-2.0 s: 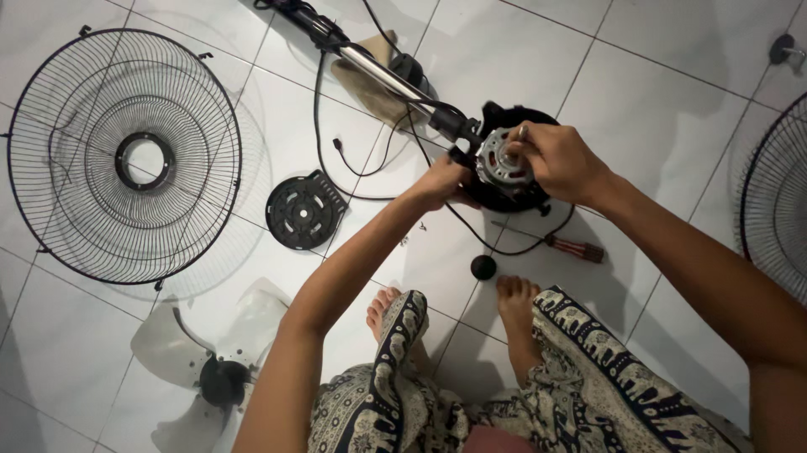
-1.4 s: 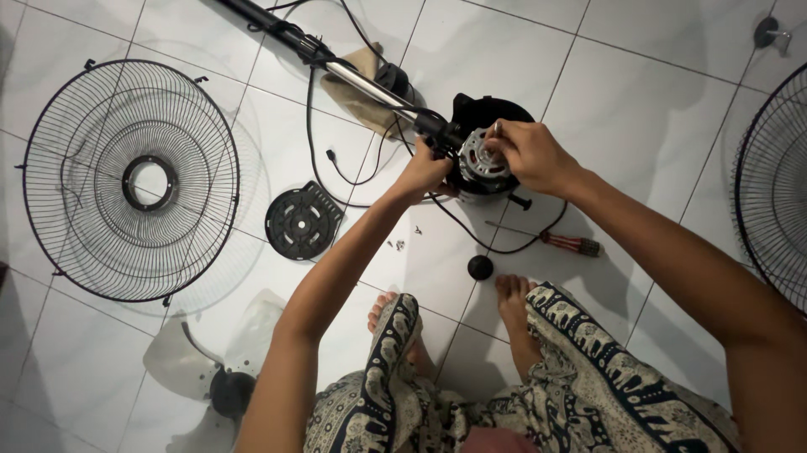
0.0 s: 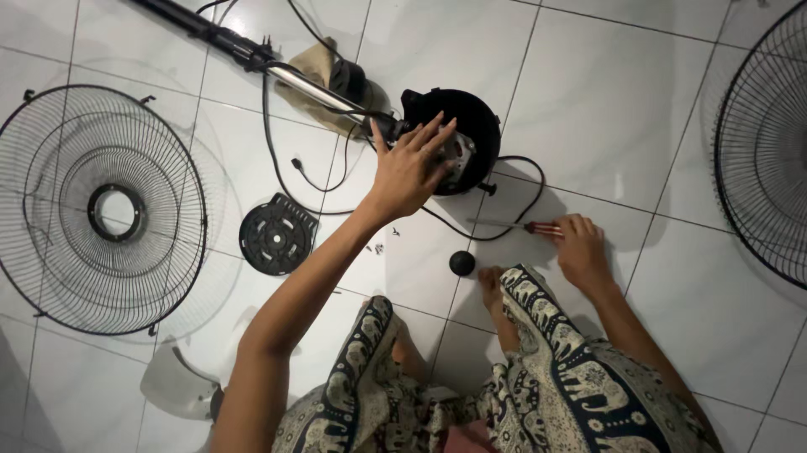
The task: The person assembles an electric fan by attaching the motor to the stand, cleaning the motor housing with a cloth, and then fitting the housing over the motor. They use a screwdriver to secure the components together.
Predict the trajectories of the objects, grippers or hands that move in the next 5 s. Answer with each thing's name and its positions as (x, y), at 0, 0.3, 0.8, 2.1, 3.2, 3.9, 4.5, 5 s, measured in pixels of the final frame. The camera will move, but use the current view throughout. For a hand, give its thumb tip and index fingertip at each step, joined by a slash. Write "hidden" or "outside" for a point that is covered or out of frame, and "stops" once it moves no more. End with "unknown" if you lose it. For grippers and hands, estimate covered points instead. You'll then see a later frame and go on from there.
red-handled screwdriver: (537, 228) (570, 230) (573, 224) (541, 207) (535, 211) (536, 219) stops
right hand: (555, 239)/(557, 224) (579, 245)/(584, 231) (581, 239)/(585, 225) (541, 221)/(558, 208) (551, 232)/(564, 217) (560, 226)/(571, 231) (557, 225)/(546, 238) (557, 224)/(554, 247)

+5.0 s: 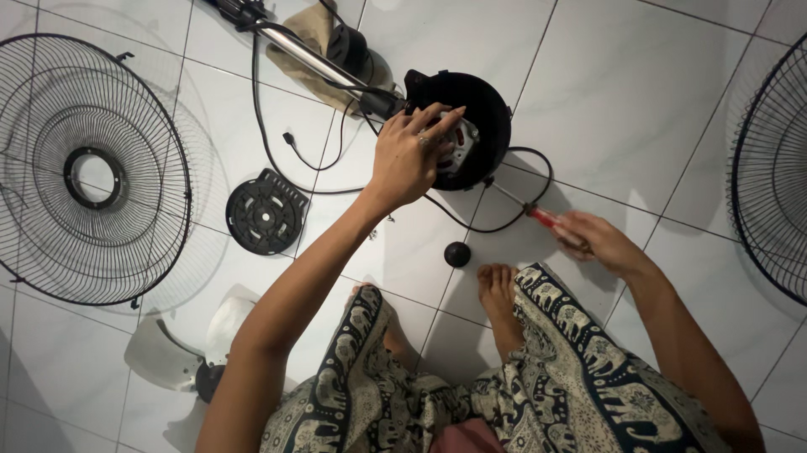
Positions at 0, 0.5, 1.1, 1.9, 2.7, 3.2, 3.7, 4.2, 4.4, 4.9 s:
red-handled screwdriver: (537, 214) (540, 208) (535, 214) (528, 205) (531, 205) (530, 205) (543, 217) (541, 195) (523, 174) (523, 174)
right hand: (563, 216)/(559, 239) (554, 213)/(558, 221) (532, 228)/(541, 217) (516, 218)/(536, 206) (529, 216)/(544, 194) (519, 216)/(543, 200) (543, 223)/(550, 223) (553, 214)/(552, 197) (530, 189)/(535, 186) (498, 185)/(487, 189)

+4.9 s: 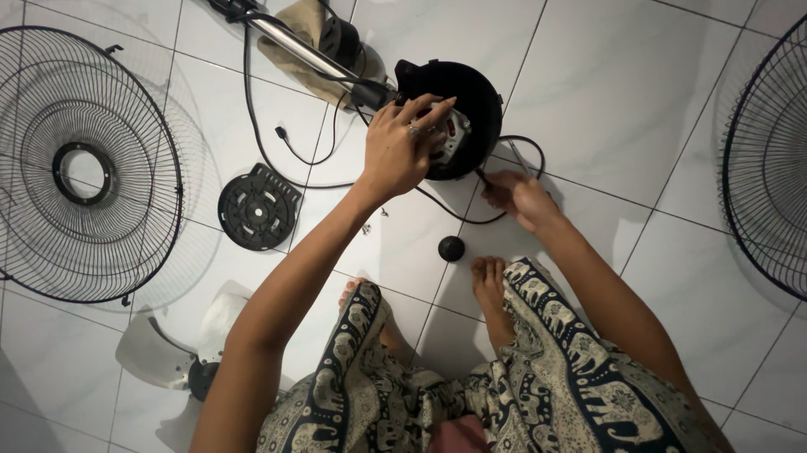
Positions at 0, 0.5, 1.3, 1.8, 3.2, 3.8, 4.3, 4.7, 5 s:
metal fan motor on stand pole: (445, 135) (442, 135) (445, 133) (440, 131) (378, 169) (393, 169) (390, 181) (429, 173) (443, 168)
black plastic motor housing: (462, 111) (462, 111) (462, 111) (462, 111) (629, 99) (608, 83) (642, 40) stops
small black oscillation pin: (483, 177) (494, 197) (499, 194) (501, 180) (497, 150) stops
left hand: (438, 135)/(453, 100) (436, 134)/(450, 100) (435, 136)/(451, 98) (426, 138)/(429, 116) (359, 139)/(374, 137) (381, 151)/(392, 134) (375, 156)/(392, 144) (419, 140)/(438, 132) (474, 106)/(469, 96)
right hand: (497, 175)/(486, 179) (496, 204)/(493, 191) (498, 202)/(496, 189) (501, 182)/(516, 164) (681, 153)/(721, 102) (663, 124)/(699, 73) (698, 81)/(746, 58) (412, 223)/(436, 135) (433, 192)/(447, 150)

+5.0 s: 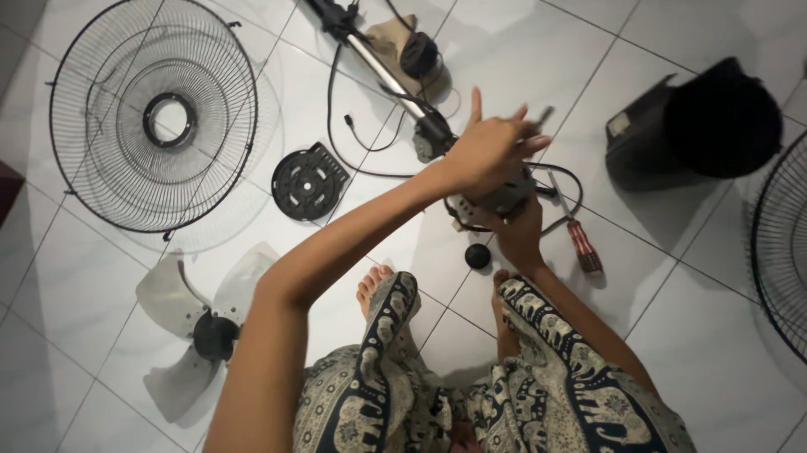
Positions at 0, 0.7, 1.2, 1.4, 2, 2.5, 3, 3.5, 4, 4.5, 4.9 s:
metal fan motor on stand pole: (497, 191) (502, 205) (505, 207) (507, 203) (463, 203) (445, 213) (447, 202) (451, 197) (450, 199) (450, 203) (454, 209)
left hand: (544, 143)/(537, 136) (459, 187)/(469, 195) (463, 189)/(476, 195) (462, 193)/(473, 200) (363, 160)/(385, 167) (398, 190)/(401, 187) (446, 220)/(435, 188) (454, 218)/(441, 181) (453, 242)/(447, 171) (431, 231)/(447, 174) (445, 241)/(454, 184)
right hand: (480, 211)/(499, 179) (540, 203)/(503, 197) (541, 199)/(498, 196) (543, 198)/(504, 193) (463, 232)/(471, 186) (451, 224)/(443, 221) (454, 222)/(459, 215) (475, 220)/(486, 192) (463, 182)/(479, 187) (466, 182)/(480, 189) (513, 184)/(514, 207)

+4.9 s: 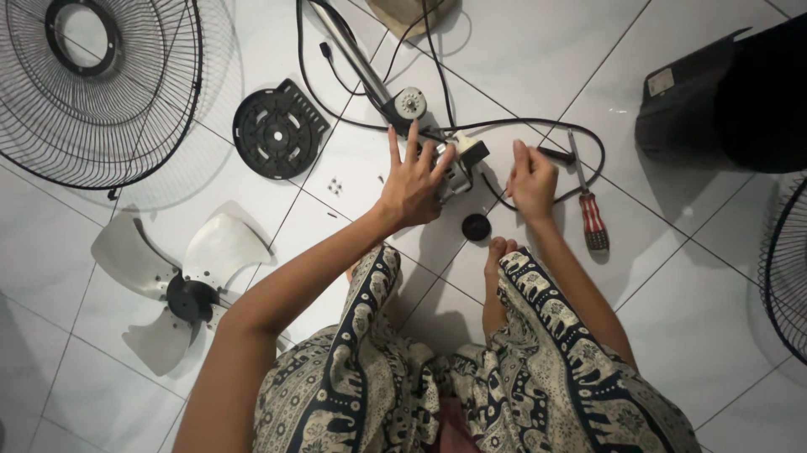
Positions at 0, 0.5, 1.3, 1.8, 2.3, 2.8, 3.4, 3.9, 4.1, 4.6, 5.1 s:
metal fan motor on stand pole: (449, 171) (464, 176) (525, 232) (524, 242) (526, 243) (524, 245) (524, 244) (533, 247) (548, 244) (583, 298) (574, 300)
left hand: (435, 205)/(451, 142) (450, 222)/(466, 149) (516, 318)/(545, 175) (510, 313)/(547, 193) (513, 316)/(544, 194) (508, 313)/(540, 196) (499, 314)/(536, 198) (510, 315)/(544, 197) (534, 321)/(564, 185) (475, 259)/(554, 146) (427, 243)/(385, 188)
right hand: (517, 143)/(514, 170) (517, 164)/(495, 164) (596, 237)/(562, 190) (575, 245)/(556, 205) (579, 252)/(556, 208) (574, 253)/(557, 213) (575, 255)/(560, 214) (581, 252)/(553, 210) (598, 300)/(605, 194) (618, 314)/(640, 241) (616, 313)/(605, 231)

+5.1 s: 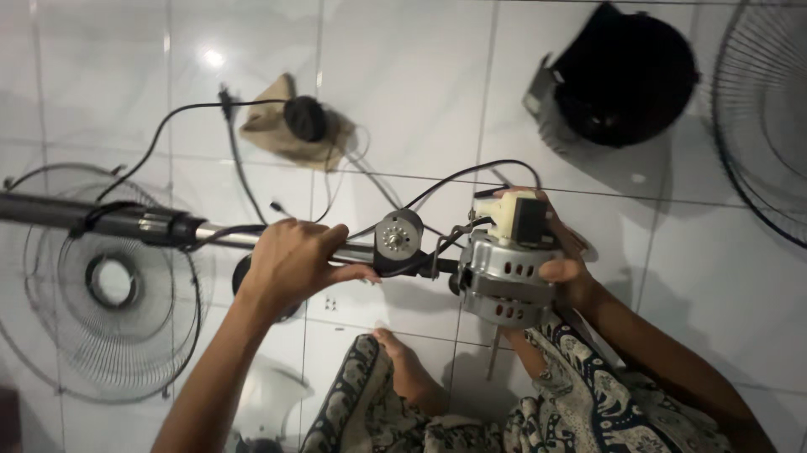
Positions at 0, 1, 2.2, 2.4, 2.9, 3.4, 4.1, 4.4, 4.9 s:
metal fan motor on stand pole: (509, 274) (470, 269) (475, 265) (475, 262) (477, 260) (475, 259) (472, 263) (474, 265) (476, 268)
left hand: (369, 283)/(325, 256) (361, 340)/(319, 337) (382, 339)/(352, 332) (382, 340)/(352, 332) (384, 340)/(354, 335) (382, 339)/(353, 338) (382, 338)/(352, 336) (384, 339)/(354, 332) (386, 341)/(356, 329)
right hand: (540, 269)/(511, 204) (470, 243)/(441, 189) (466, 238)/(444, 192) (467, 234)/(443, 193) (468, 227)/(443, 196) (464, 222)/(443, 206) (463, 231)/(442, 205) (464, 239)/(442, 202) (463, 242)/(441, 203)

